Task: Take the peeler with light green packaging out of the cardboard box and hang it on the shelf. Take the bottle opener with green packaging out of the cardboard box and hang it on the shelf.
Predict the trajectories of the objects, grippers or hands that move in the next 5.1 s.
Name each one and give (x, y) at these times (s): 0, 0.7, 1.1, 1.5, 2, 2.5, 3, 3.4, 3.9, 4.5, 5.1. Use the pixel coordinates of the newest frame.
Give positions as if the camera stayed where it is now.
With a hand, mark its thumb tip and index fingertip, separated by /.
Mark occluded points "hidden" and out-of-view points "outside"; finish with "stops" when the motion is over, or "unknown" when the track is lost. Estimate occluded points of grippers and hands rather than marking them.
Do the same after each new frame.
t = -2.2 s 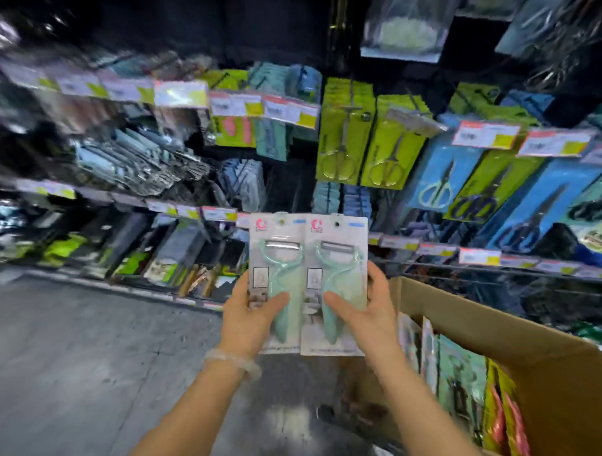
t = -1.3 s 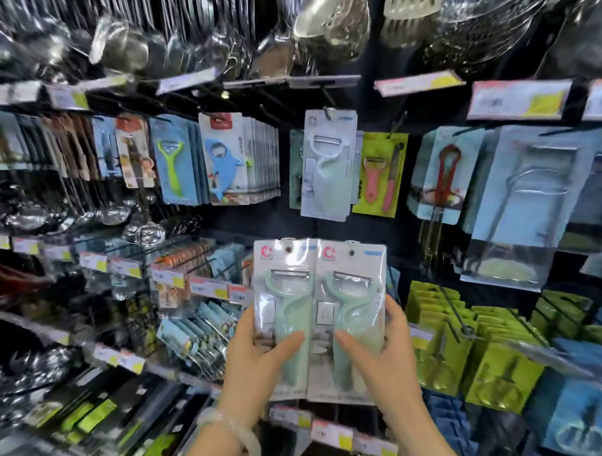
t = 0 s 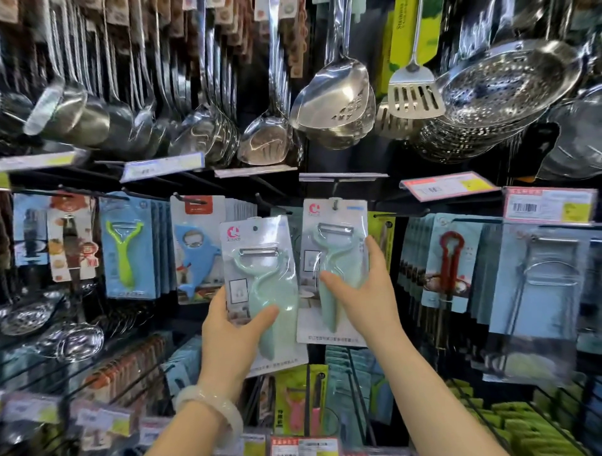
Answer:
light green peeler in white pack: (263, 293) (331, 285) (333, 268) (336, 263) (337, 256) (336, 266) (336, 266) hidden hidden hidden hidden
light green peeler in white pack: (334, 273) (332, 206) hidden hidden hidden hidden hidden hidden hidden hidden hidden
left hand: (276, 308)/(256, 283) (332, 316)/(304, 265) (339, 286)/(308, 238) (335, 280)/(315, 234) (332, 301)/(306, 265) outside/(383, 394) outside unknown
right hand: (325, 272)/(359, 228) (326, 298)/(363, 253) (333, 264)/(363, 226) (333, 259)/(365, 223) (329, 277)/(360, 237) outside/(401, 421) outside unknown

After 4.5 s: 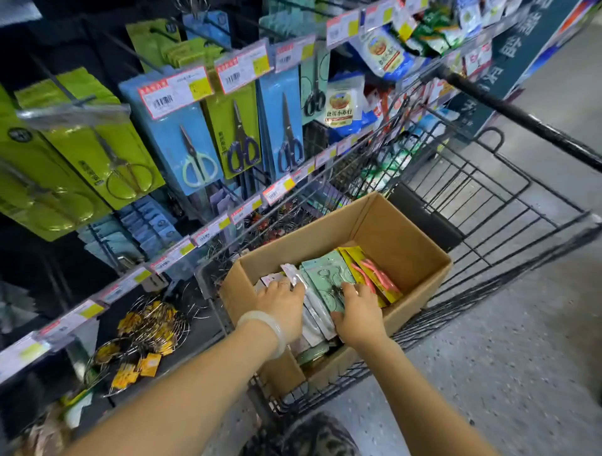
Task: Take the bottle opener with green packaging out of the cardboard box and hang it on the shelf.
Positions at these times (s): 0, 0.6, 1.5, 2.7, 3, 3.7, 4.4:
corkscrew bottle opener in green pack: (330, 282) (330, 282) (336, 285) (298, 305) (300, 304) (298, 306) (288, 304)
corkscrew bottle opener in green pack: hidden (348, 266) (348, 266) (331, 298) (328, 299) (325, 297) (330, 271)
left hand: (293, 312)/(299, 283) (307, 303)/(303, 277) (333, 292)/(314, 289) (309, 312)/(292, 314) (309, 310)/(293, 312) (309, 311)/(287, 315) (304, 315)/(281, 311)
right hand: (333, 308)/(344, 278) (337, 299)/(336, 283) (340, 302)/(349, 287) (331, 309)/(345, 296) (325, 314)/(336, 298) (318, 310)/(327, 297) (332, 283)/(335, 259)

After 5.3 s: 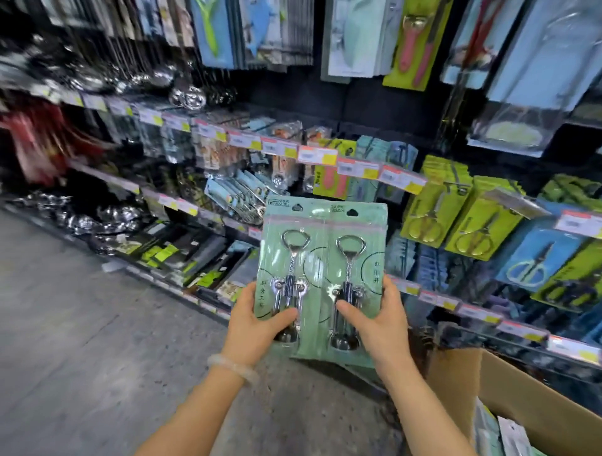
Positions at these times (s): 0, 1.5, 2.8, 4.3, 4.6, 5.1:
corkscrew bottle opener in green pack: (292, 276) (229, 22) outside (310, 17) stops
corkscrew bottle opener in green pack: (353, 284) (298, 20) hidden hidden hidden hidden
left hand: (301, 311)/(277, 283) (244, 52)/(230, 37) (276, 35)/(275, 8) (300, 69)/(299, 25) (291, 93)/(296, 73) (319, 171)/(334, 144)
right hand: (335, 301)/(374, 264) (274, 18)/outside (280, 31)/outside (313, 55)/(336, 19) (303, 93)/(318, 72) (326, 179)/(339, 155)

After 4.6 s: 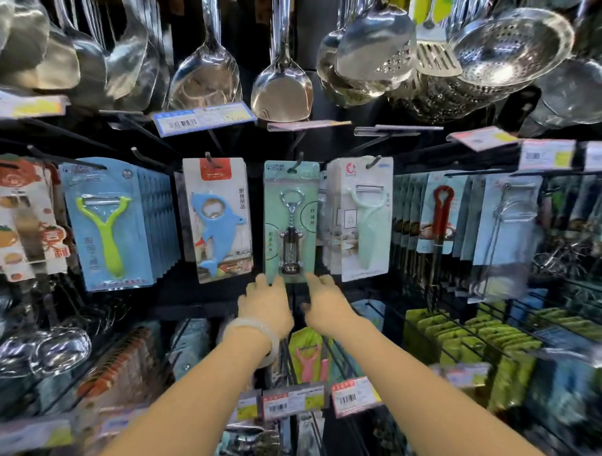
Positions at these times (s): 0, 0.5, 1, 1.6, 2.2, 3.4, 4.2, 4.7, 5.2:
left hand: (287, 311)/(277, 280) (441, 455)/(425, 390) outside outside outside outside outside outside outside
right hand: (305, 306)/(307, 273) outside/(428, 398) outside outside outside outside outside outside outside

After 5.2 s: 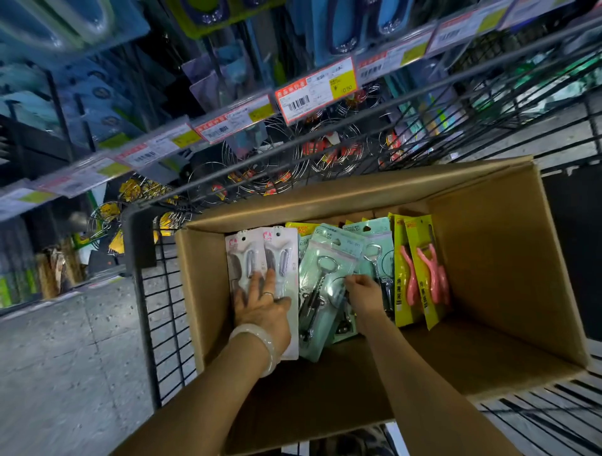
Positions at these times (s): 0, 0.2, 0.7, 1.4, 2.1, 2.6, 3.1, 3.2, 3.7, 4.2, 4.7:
corkscrew bottle opener in green pack: (325, 290) (349, 285) (352, 296) (291, 316) outside hidden hidden hidden hidden hidden hidden
corkscrew bottle opener in green pack: (346, 320) (359, 325) (384, 325) (356, 307) outside hidden hidden hidden hidden hidden hidden
pale peeler in white pack: (281, 290) (282, 288) (306, 286) stops
left hand: (270, 327)/(290, 295) (271, 327)/(289, 293) (377, 320)/(336, 267) (318, 334)/(278, 294) outside unknown
right hand: (348, 278)/(343, 281) (377, 275)/(375, 281) (384, 269)/(383, 277) (352, 333)/(376, 271) outside unknown

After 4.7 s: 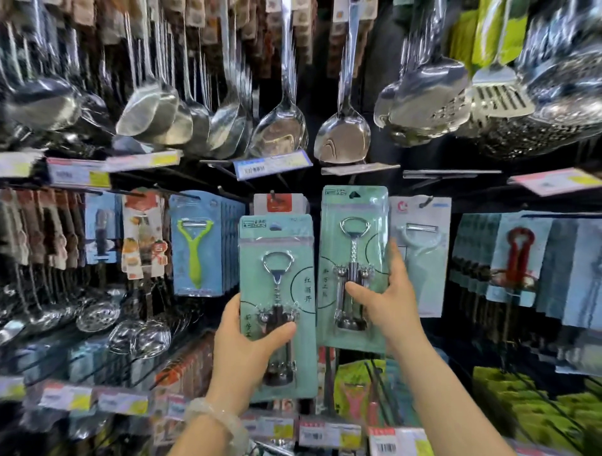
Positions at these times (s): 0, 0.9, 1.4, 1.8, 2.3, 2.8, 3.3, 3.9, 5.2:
corkscrew bottle opener in green pack: (277, 307) (333, 295) (350, 270) (347, 260) (341, 256) (341, 256) (341, 256) hidden hidden
corkscrew bottle opener in green pack: (354, 269) (352, 205) hidden hidden hidden hidden hidden hidden hidden
left hand: (293, 334)/(269, 294) (328, 313)/(318, 273) (345, 275)/(324, 236) (347, 289)/(321, 245) (326, 332)/(312, 289) (397, 434)/(397, 388) outside unknown
right hand: (345, 283)/(386, 235) (341, 313)/(368, 274) (358, 276)/(382, 243) (351, 275)/(374, 246) (353, 331)/(359, 293) (399, 436)/(396, 391) outside unknown

